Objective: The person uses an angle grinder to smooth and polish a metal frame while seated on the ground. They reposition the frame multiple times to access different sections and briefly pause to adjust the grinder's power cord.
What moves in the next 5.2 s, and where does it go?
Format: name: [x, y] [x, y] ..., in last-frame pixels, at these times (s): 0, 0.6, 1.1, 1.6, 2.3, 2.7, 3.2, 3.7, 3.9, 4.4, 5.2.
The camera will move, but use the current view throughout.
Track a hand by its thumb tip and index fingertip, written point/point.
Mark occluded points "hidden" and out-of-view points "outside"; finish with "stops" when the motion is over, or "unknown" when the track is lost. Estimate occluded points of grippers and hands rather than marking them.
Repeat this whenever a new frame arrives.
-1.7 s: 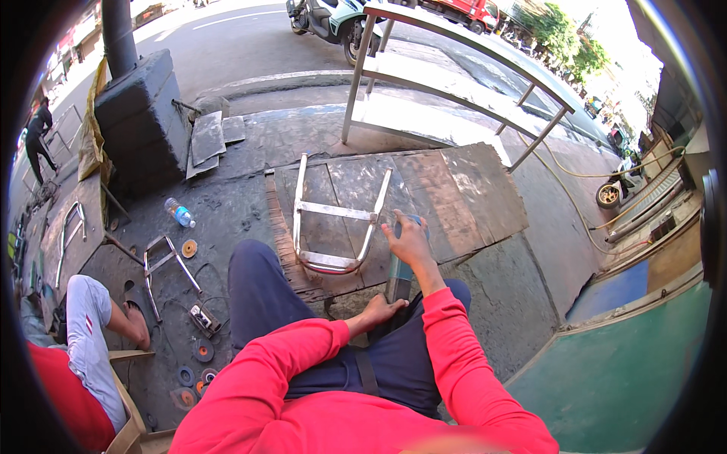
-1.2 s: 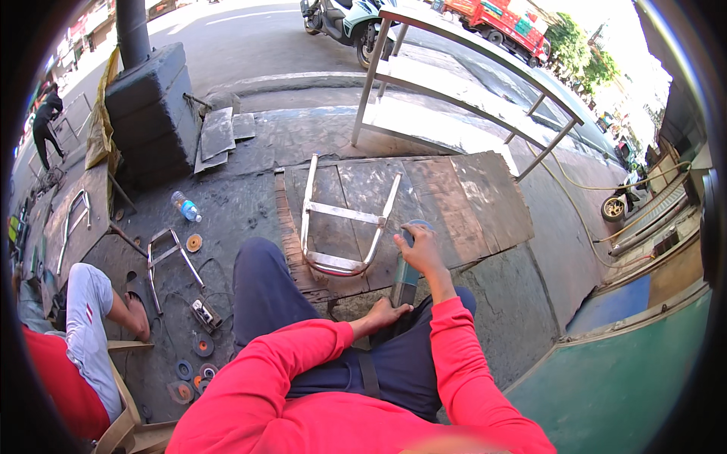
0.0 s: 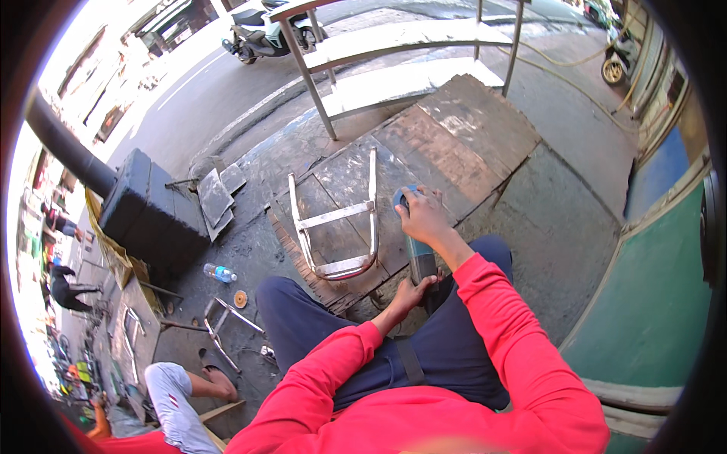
blue flap disc: [407, 200] [443, 191] [396, 213] [386, 225] [386, 223] [382, 223] [377, 226] [376, 228] [374, 226] [376, 224] [369, 209]
small metal lock nut: hidden hidden hidden [416, 200] [414, 200] [415, 199] [413, 202] [417, 201] [418, 201] [428, 190] [445, 186]
left hand: [432, 276]/[432, 282] [424, 279]/[421, 287] [437, 275]/[430, 279] [441, 273]/[432, 279] [437, 275]/[433, 280] [440, 273]/[431, 284] [441, 274]/[432, 282] [442, 273]/[429, 284] [443, 274]/[429, 284] [442, 274]/[430, 282] [409, 223]/[398, 232]
right hand: [399, 207]/[407, 188] [391, 206]/[401, 185] [407, 198]/[412, 182] [415, 191]/[417, 177] [411, 193]/[414, 181] [418, 182]/[418, 173] [413, 188]/[409, 179] [418, 183]/[417, 174] [419, 193]/[425, 183] [427, 183]/[432, 185] [442, 173]/[443, 179]

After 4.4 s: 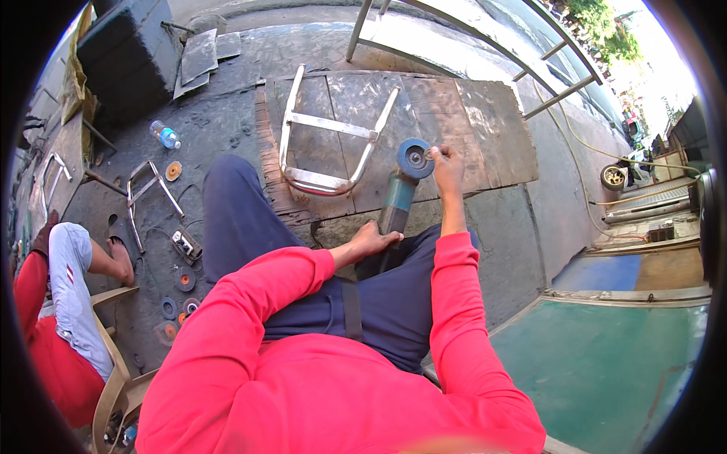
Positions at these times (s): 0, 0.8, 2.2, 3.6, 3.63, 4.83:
blue flap disc: [416, 158] [439, 139] stops
small metal lock nut: [428, 154] [442, 160] hidden hidden hidden [412, 156]
left hand: [399, 235]/[379, 237] [399, 173]/[380, 174] [410, 150]/[406, 149] [405, 147]/[401, 148] [404, 147]/[400, 149] [384, 225]/[373, 228]
right hand: [432, 148]/[435, 153] [447, 148]/[443, 154] [413, 155]/[411, 149] [422, 158]/[420, 158] [423, 158]/[421, 159] [428, 149]/[422, 158]

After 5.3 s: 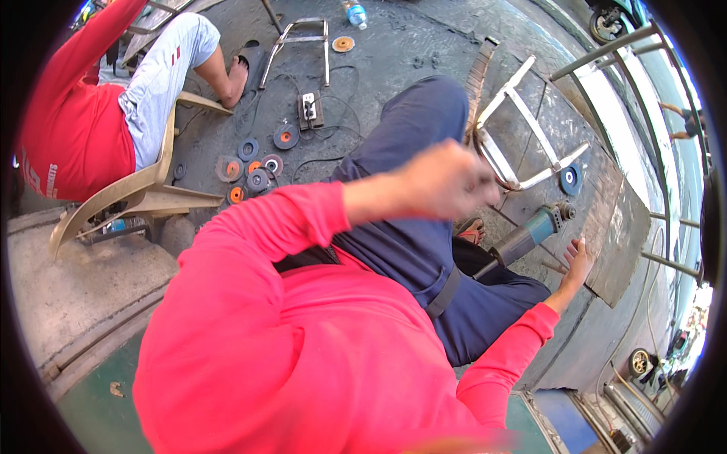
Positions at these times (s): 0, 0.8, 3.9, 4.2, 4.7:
black power cord: [324, 159] [333, 164] [580, 190] [607, 223] [527, 253]
left hand: [490, 187]/[482, 177] [310, 115]/[308, 124] unknown
right hand: [582, 238]/[575, 238] [579, 268]/[574, 270] [600, 242]/[584, 242] [636, 230]/[630, 226] [594, 215]/[592, 222]

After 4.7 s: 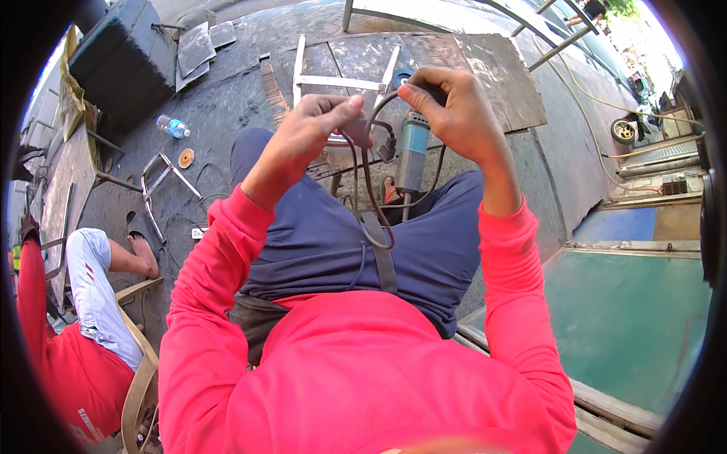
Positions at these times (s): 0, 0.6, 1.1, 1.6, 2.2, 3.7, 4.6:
black power cord: [370, 176] [389, 126] [349, 93] [353, 137] [351, 253] [391, 229] [367, 259]
left hand: [362, 97]/[368, 128] [369, 173]/[356, 171] [359, 167]/[352, 161] [336, 118]/[341, 126] [356, 124]/[371, 145] [396, 172]/[387, 175] [384, 159]/[378, 172]
right hand: [402, 92]/[411, 98] [441, 47]/[442, 58] [398, 60]/[405, 68] [385, 98]/[393, 105] [435, 87]/[437, 93] [430, 132]/[422, 139] [399, 170]/[391, 174]

